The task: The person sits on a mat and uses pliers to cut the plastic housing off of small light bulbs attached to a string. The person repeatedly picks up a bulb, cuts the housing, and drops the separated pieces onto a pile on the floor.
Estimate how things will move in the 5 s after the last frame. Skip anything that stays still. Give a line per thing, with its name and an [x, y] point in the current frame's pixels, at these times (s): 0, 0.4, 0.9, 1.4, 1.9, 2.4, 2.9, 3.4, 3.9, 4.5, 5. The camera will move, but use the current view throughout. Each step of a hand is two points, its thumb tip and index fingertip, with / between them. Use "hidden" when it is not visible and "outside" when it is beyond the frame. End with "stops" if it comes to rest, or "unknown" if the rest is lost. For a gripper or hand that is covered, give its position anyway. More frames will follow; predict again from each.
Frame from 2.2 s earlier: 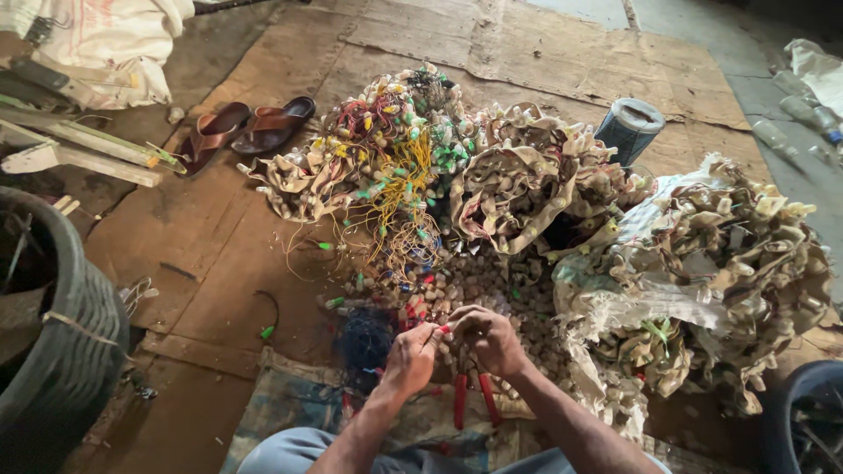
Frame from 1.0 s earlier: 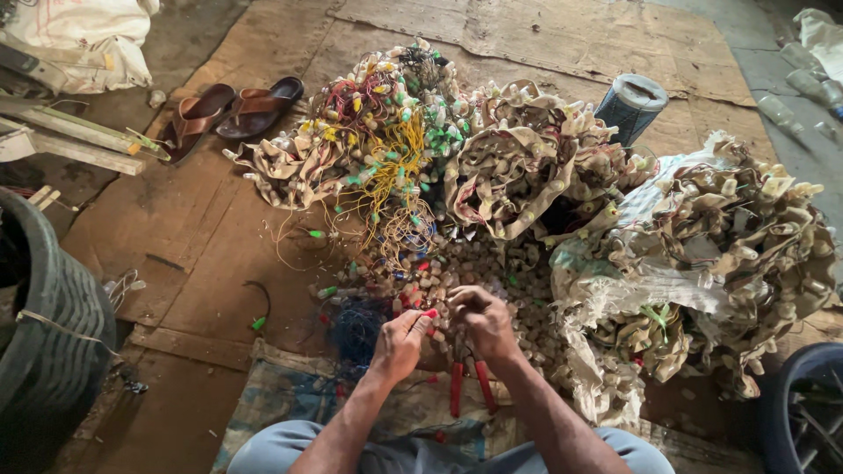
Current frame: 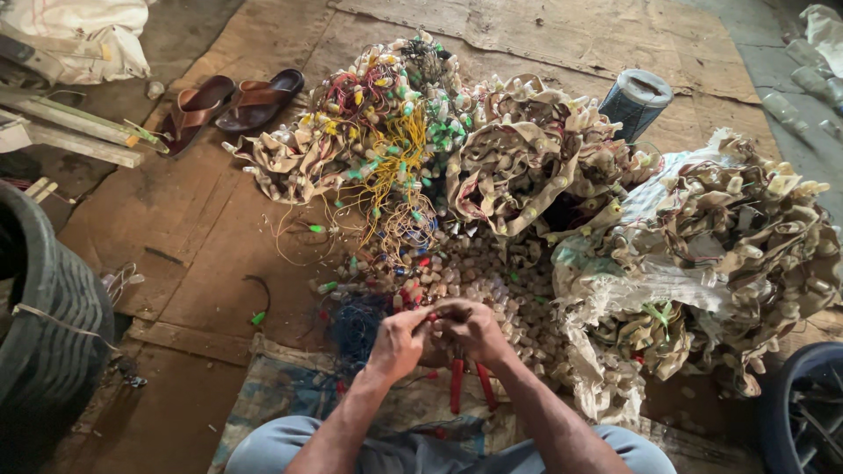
red-handled pliers: [466, 365] [466, 365] [465, 363] [441, 364] [431, 358] [437, 350] [463, 331] [463, 344] [469, 374] stops
left hand: [426, 326]/[429, 308] [424, 316]/[426, 310] [410, 304]/[414, 298] [397, 297]/[395, 295] [405, 301]/[402, 300] [407, 302]/[405, 300] [401, 299]/[401, 295] [410, 306]/[408, 289] [427, 331]/[428, 302] [429, 324]/[426, 315] [421, 318]/[419, 310]
right hand: [442, 323]/[440, 306] [442, 320]/[446, 299] [473, 361]/[484, 366] [448, 400]/[435, 370] [440, 401]/[433, 378] [430, 376]/[439, 381] [452, 339]/[456, 357] [442, 354]/[452, 358] [435, 318]/[432, 323] [441, 322]/[437, 311] [473, 313]/[477, 288]

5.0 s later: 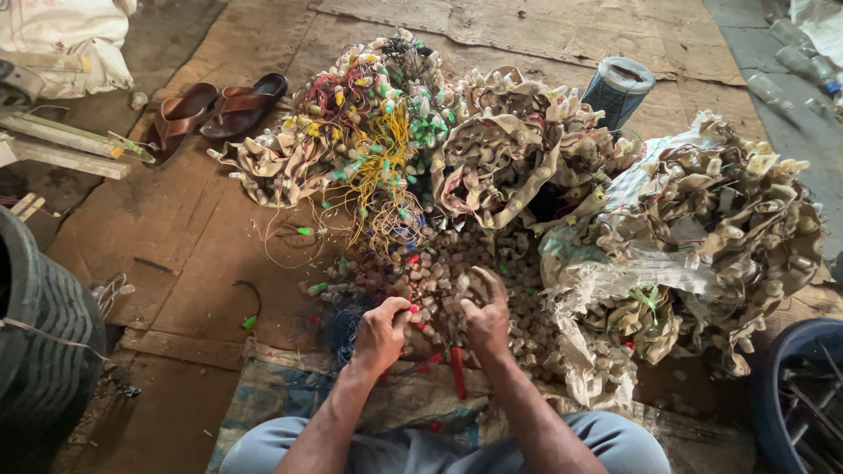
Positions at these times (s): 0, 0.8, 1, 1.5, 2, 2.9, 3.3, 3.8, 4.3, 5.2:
red-handled pliers: [457, 361] [457, 361] [457, 361] [457, 361] [441, 341] [408, 352] [408, 354] [404, 346] [423, 345] [444, 408]
left hand: [410, 313]/[408, 305] [412, 334]/[418, 311] [412, 327]/[415, 313] [398, 302]/[402, 296] [394, 297]/[396, 289] [384, 290]/[384, 286] [393, 302]/[394, 293] [391, 299]/[392, 291] [371, 295]/[367, 284] [381, 350]/[388, 333]
right hand: [462, 305]/[465, 280] [422, 325]/[423, 319] [426, 316]/[425, 318] [471, 343]/[477, 344] [451, 338]/[442, 345] [433, 380]/[425, 365] [430, 378]/[423, 362] [408, 359]/[419, 373] [432, 342]/[434, 351] [398, 343]/[395, 338]

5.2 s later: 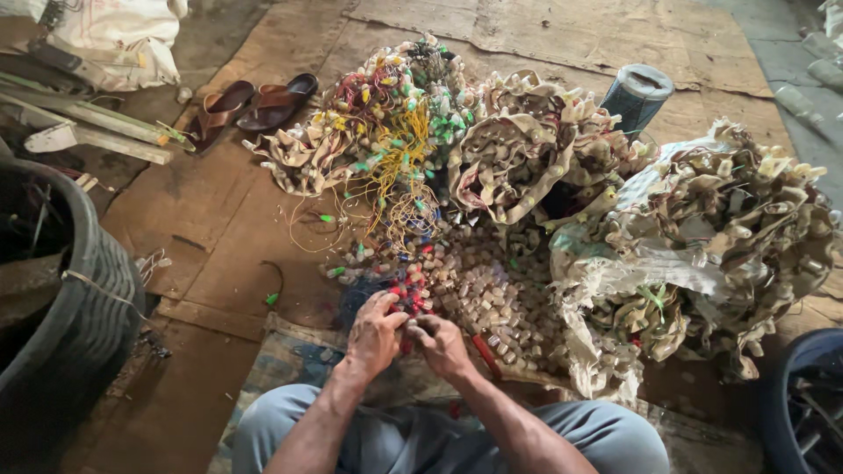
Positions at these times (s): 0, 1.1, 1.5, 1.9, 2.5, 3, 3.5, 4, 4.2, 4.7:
red-handled pliers: [477, 345] [477, 345] [477, 345] [477, 345] [477, 345] [477, 345] [477, 345] [440, 356] [443, 326] [421, 353]
left hand: [396, 330]/[403, 315] [416, 320]/[414, 320] [414, 317]/[413, 319] [418, 316]/[413, 320] [413, 321]/[417, 297] [418, 323]/[420, 311] [415, 307]/[414, 304] [412, 300]/[409, 296] [412, 297]/[408, 294] [407, 293]/[404, 288]
right hand: [412, 324]/[409, 320] [434, 305]/[430, 314] [435, 313]/[430, 306] [447, 312]/[441, 303] [430, 316]/[427, 305] [427, 315]/[427, 314] [458, 322]/[467, 327] [455, 349]/[464, 354] [454, 336]/[454, 343] [442, 379]/[443, 364]

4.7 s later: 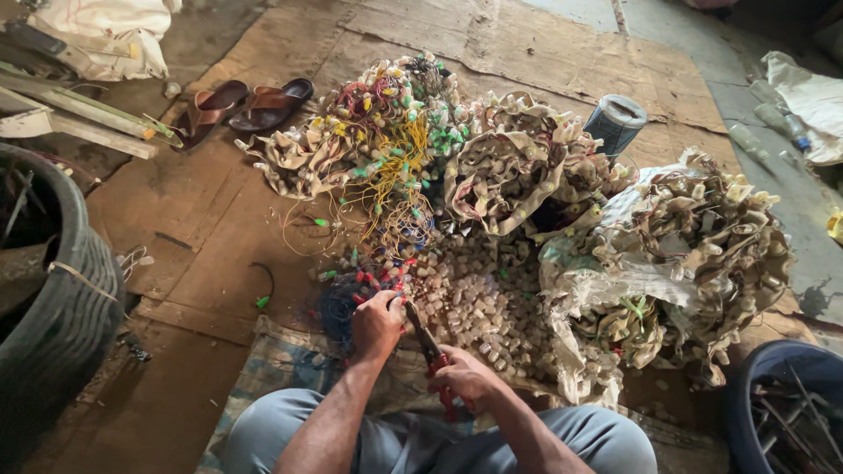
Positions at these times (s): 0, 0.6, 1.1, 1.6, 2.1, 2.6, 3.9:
red-handled pliers: [432, 353] [432, 347] [430, 342] [453, 330] [444, 343] [443, 371] [443, 371]
dark blue wire light string with red bulbs: [358, 303] [358, 301] [360, 303] [364, 310] [360, 306] [373, 311] [366, 308]
left hand: [400, 297]/[396, 293] [405, 303]/[403, 297] [406, 302]/[403, 297] [383, 282]/[385, 277] [387, 294]/[385, 291] [403, 311]/[403, 302] [412, 317]/[413, 312]
right hand: [432, 384]/[433, 369] [430, 375]/[432, 363] [422, 358]/[427, 366] [440, 333]/[444, 343] [433, 357]/[442, 368] [428, 308]/[420, 317] [430, 313]/[427, 308]

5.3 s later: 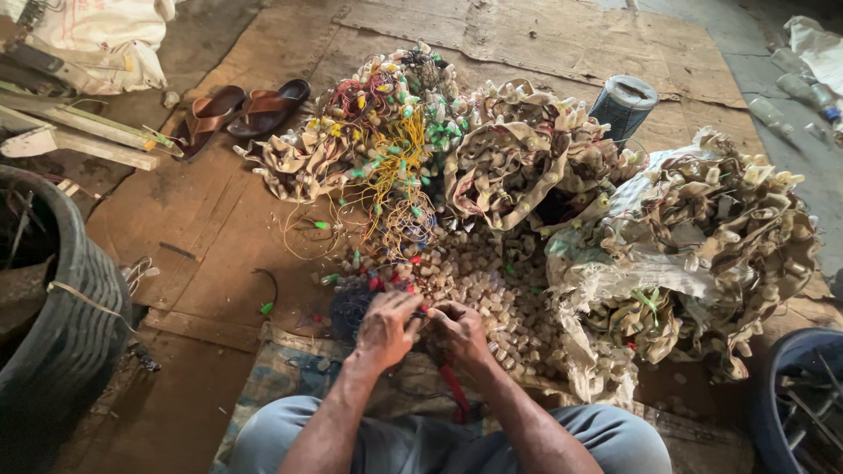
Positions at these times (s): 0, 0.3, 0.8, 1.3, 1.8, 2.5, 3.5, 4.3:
red-handled pliers: [447, 373] [447, 373] [448, 327] [426, 334] [427, 335] [454, 312] [443, 366] [443, 366]
left hand: [412, 319]/[414, 304] [411, 305]/[410, 302] [393, 285]/[393, 283] [395, 284]/[395, 283] [394, 291]/[395, 292] [369, 281]/[369, 268] [387, 295]/[385, 289] [410, 323]/[409, 319]
right hand: [432, 308]/[429, 311] [454, 340]/[461, 342] [446, 352]/[445, 344] [443, 369]/[431, 355] [443, 363]/[437, 347] [447, 326]/[447, 336] [436, 323]/[441, 315] [429, 318]/[422, 310]

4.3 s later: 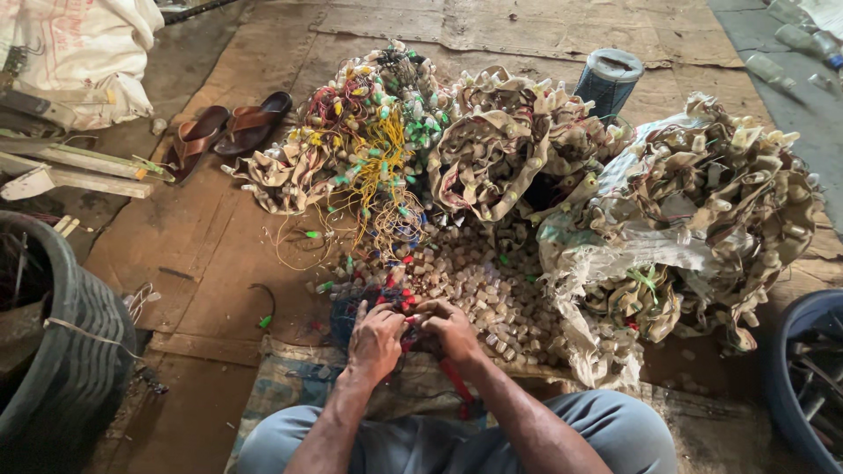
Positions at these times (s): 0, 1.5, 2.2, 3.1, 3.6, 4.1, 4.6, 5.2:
red-handled pliers: [448, 367] [448, 367] [448, 367] [448, 366] [464, 317] [429, 332] [430, 332] [450, 314]
left hand: [405, 327]/[404, 323] [404, 319]/[408, 315] [400, 329]/[407, 316] [400, 301]/[400, 299] [382, 288]/[383, 290] [385, 287]/[386, 289] [389, 292]/[390, 291] [382, 282]/[383, 287]
right hand: [423, 320]/[416, 313] [436, 310]/[429, 302] [420, 321]/[419, 311] [459, 359]/[463, 360] [465, 348]/[460, 336] [451, 360]/[428, 344] [444, 355]/[433, 338] [443, 327]/[446, 336]

